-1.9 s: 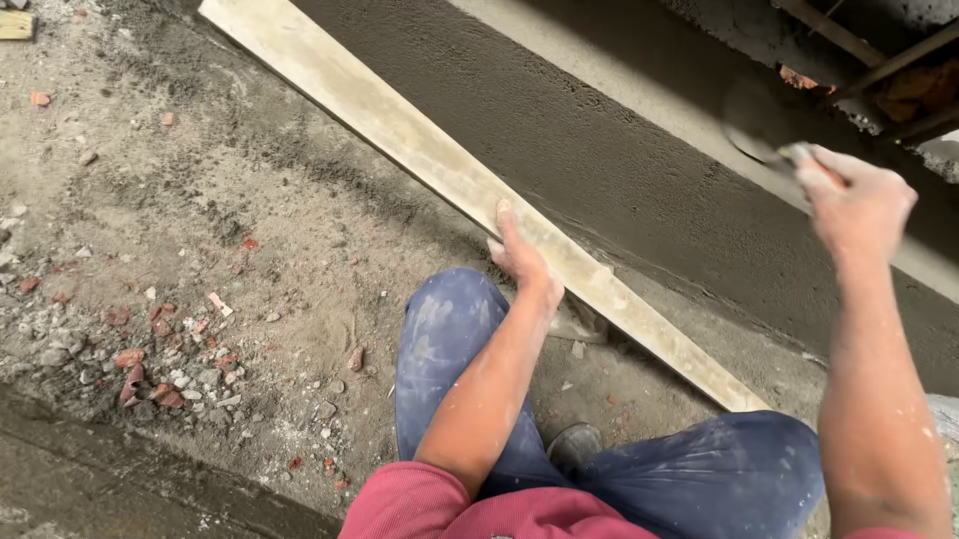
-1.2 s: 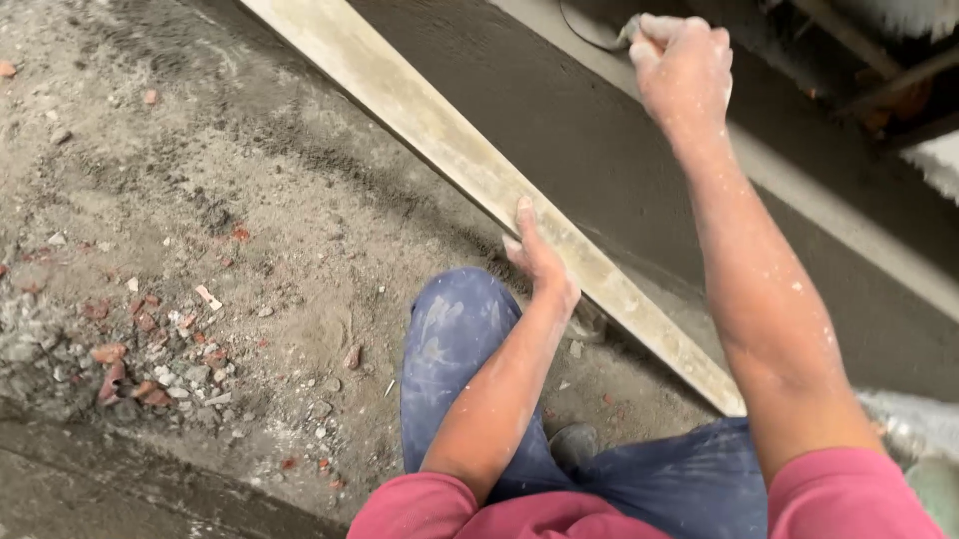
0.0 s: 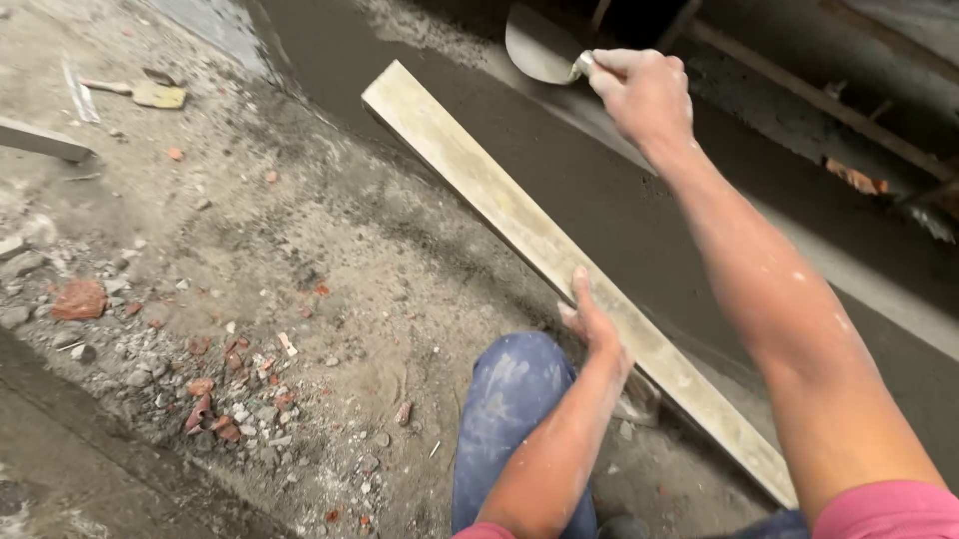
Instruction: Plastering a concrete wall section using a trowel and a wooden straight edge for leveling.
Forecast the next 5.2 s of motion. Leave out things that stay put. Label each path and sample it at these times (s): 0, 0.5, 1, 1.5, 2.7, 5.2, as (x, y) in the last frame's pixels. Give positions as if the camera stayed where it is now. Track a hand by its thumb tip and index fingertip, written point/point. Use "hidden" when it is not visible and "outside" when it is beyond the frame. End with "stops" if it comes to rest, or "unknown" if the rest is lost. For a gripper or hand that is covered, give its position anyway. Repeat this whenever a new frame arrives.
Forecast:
long pale straight edge: (577, 277) (564, 270) (584, 257) (636, 288) (651, 330) (555, 179)
steel trowel with orange handle: (550, 51) (788, 278) (770, 317) (791, 354) (706, 323) (802, 486)
left hand: (576, 275)/(563, 305) (573, 276)/(553, 306) (609, 297)/(584, 317) (664, 299)/(633, 279) (680, 315)/(596, 331) (506, 126)/(505, 185)
right hand: (594, 69)/(588, 59) (744, 362)/(758, 358) (714, 376)/(713, 357) (745, 421)/(752, 380) (697, 392)/(710, 356) (687, 402)/(751, 440)

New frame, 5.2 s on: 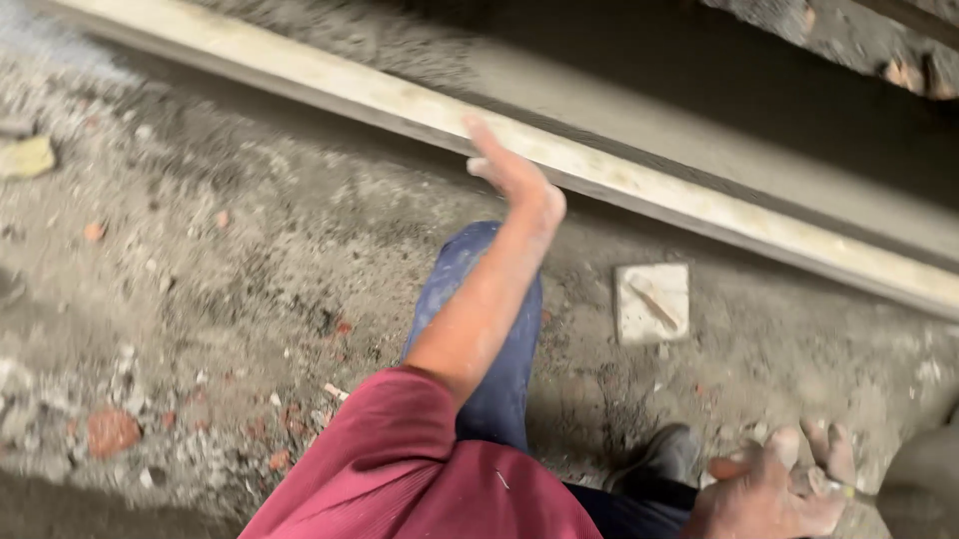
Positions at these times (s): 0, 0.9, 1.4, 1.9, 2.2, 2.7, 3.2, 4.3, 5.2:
long pale straight edge: (539, 157) (533, 155) (545, 165) (546, 163) (539, 168) (536, 169) (540, 170) (535, 180) (529, 187)
steel trowel with orange handle: (907, 494) hidden hidden hidden (843, 435) (837, 429) (842, 430) (696, 328) (705, 334)
left hand: (467, 121)/(470, 165) (456, 134)/(473, 174) (454, 124)/(476, 174) (472, 127)/(484, 177) (465, 133)/(471, 182) (464, 133)/(467, 184) (465, 139)/(459, 176) (449, 136)/(447, 137) (449, 145)/(445, 145)

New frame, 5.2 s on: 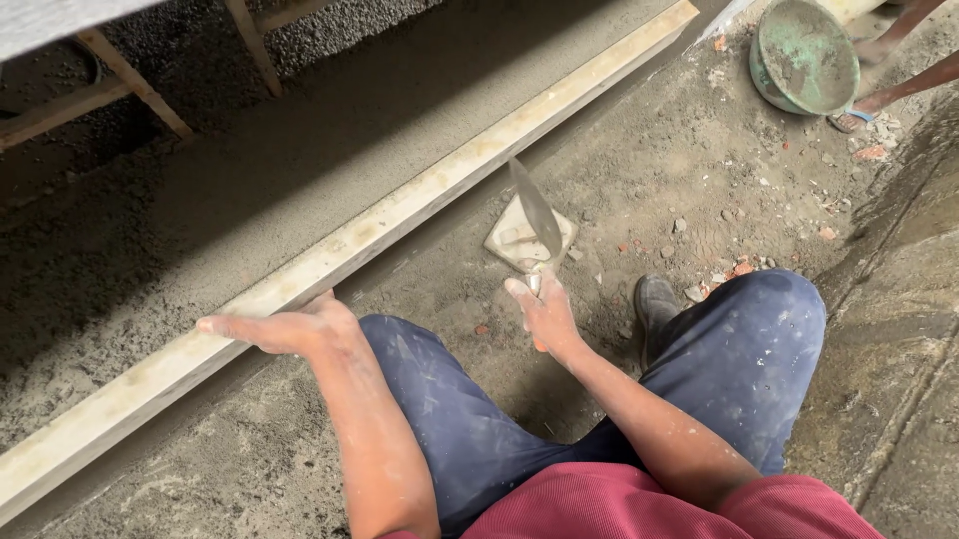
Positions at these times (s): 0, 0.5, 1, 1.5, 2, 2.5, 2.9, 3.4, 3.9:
long pale straight edge: (315, 274) (314, 265) (312, 273) (350, 259) (367, 267) (344, 258) (355, 259) (312, 273) (326, 254)
steel trowel with orange handle: (536, 219) (534, 221) (525, 217) (547, 231) (540, 260) (559, 247) (735, 240) (773, 205) (775, 198)
left hand: (203, 334)/(227, 317) (244, 319)/(261, 303) (262, 315)/(277, 295) (282, 314)/(278, 316) (264, 332)/(254, 338) (313, 304)/(279, 322) (294, 326)/(296, 324) (272, 377)/(262, 356) (269, 314)/(261, 311)
right hand: (507, 283)/(520, 278) (515, 292)/(518, 274) (505, 286)/(513, 272) (519, 293)/(536, 291) (529, 313)/(546, 305) (563, 311)/(553, 307) (725, 260)/(719, 267) (762, 217)/(753, 215) (757, 224)/(751, 228)

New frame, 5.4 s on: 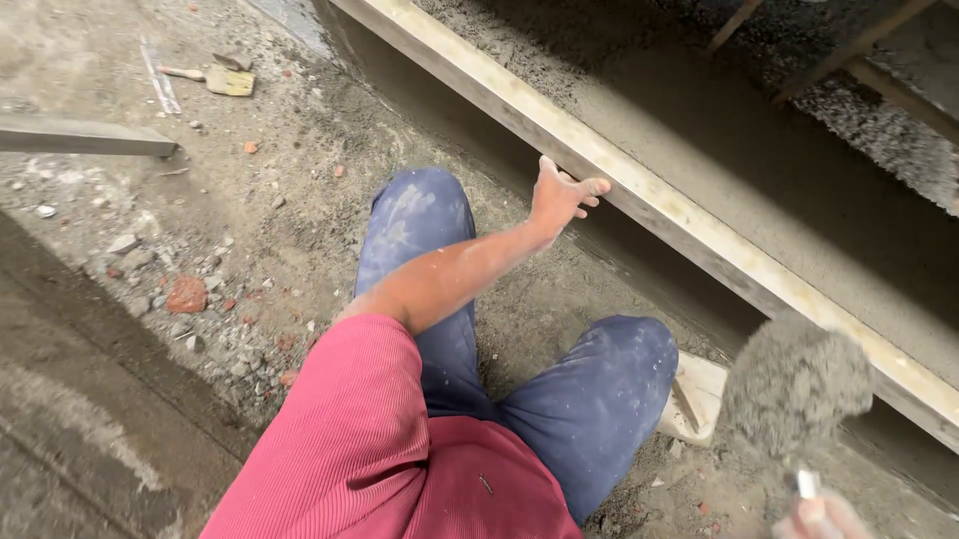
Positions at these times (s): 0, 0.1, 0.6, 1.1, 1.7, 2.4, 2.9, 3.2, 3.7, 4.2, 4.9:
long pale straight edge: (614, 180) (604, 179) (601, 189) (608, 185) (608, 195) (605, 187) (610, 205) (605, 205) (617, 220) (606, 227) (601, 217)
steel trowel with orange handle: (797, 397) (782, 364) (657, 94) outside (478, 13) (579, 96) (731, 217) (637, 243) (592, 283) (592, 294) (538, 280)
left hand: (607, 180)/(566, 165) (608, 188)/(570, 171) (614, 199)/(575, 194) (616, 201)/(583, 198) (621, 207)/(582, 210) (620, 205)/(582, 195) (606, 212)/(576, 205) (593, 211)/(547, 188) (574, 197)/(540, 164) (538, 185)/(523, 214) (554, 192)/(520, 166)
right hand: (788, 500)/(792, 471) (777, 489)/(783, 454) (708, 165)/(695, 190) (634, 52)/(671, 54) (497, 47)/(507, 48) (607, 140)/(620, 114) (717, 296)/(729, 287) (615, 322)/(596, 299) (578, 351)/(550, 336) (562, 354)/(537, 354) (520, 348)/(507, 352)

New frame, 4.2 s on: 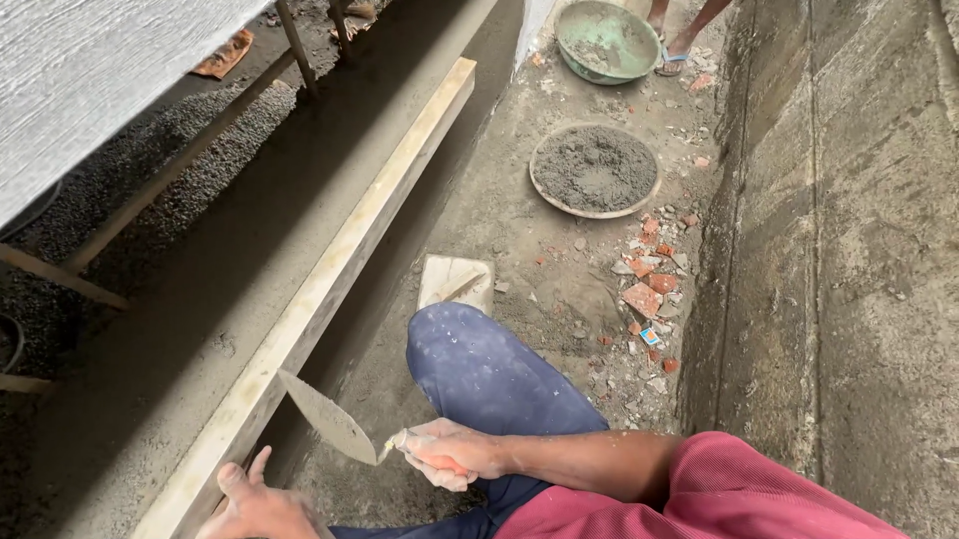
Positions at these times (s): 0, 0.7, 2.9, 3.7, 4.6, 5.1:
long pale straight edge: (273, 371) (255, 397) (270, 390) (240, 447) (176, 429) (181, 405)
steel trowel with orange handle: (339, 425) (332, 493) (641, 178) (471, 235) outside outside
left hand: (223, 473)/(267, 474) (224, 471)/(192, 520) (200, 534)/(186, 536) (242, 475)/(244, 475) (188, 430)/(216, 438) (193, 410)/(229, 410)
right hand: (409, 442)/(416, 466) (414, 488)/(422, 498) (643, 208)/(643, 218) (539, 264)/(547, 270) outside outside

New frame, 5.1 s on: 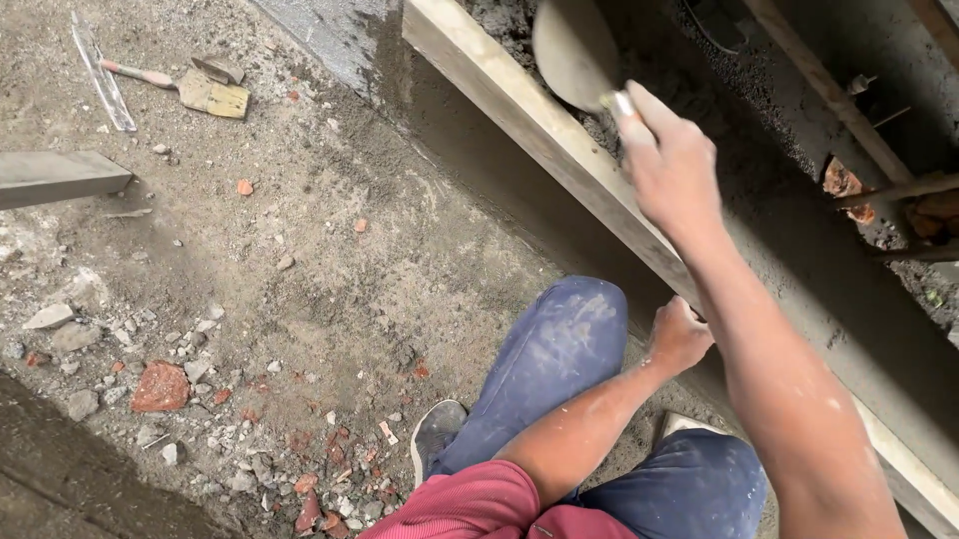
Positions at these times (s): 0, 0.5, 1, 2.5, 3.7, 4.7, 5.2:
long pale straight edge: (727, 307) (722, 317) (720, 318) (725, 297) (684, 280) (686, 255) (693, 246)
steel trowel with orange handle: (580, 60) (528, 68) (648, 189) (660, 134) outside (604, 526) outside
left hand: (729, 320)/(694, 326) (737, 334)/(706, 340) (718, 321)/(694, 326) (739, 316)/(704, 325) (655, 255)/(637, 260) (677, 230)/(641, 236) (669, 224)/(635, 208)
right hand: (628, 113)/(634, 86) (585, 86)/(580, 51) (702, 246)/(700, 209) (707, 189)/(706, 155) outside outside outside

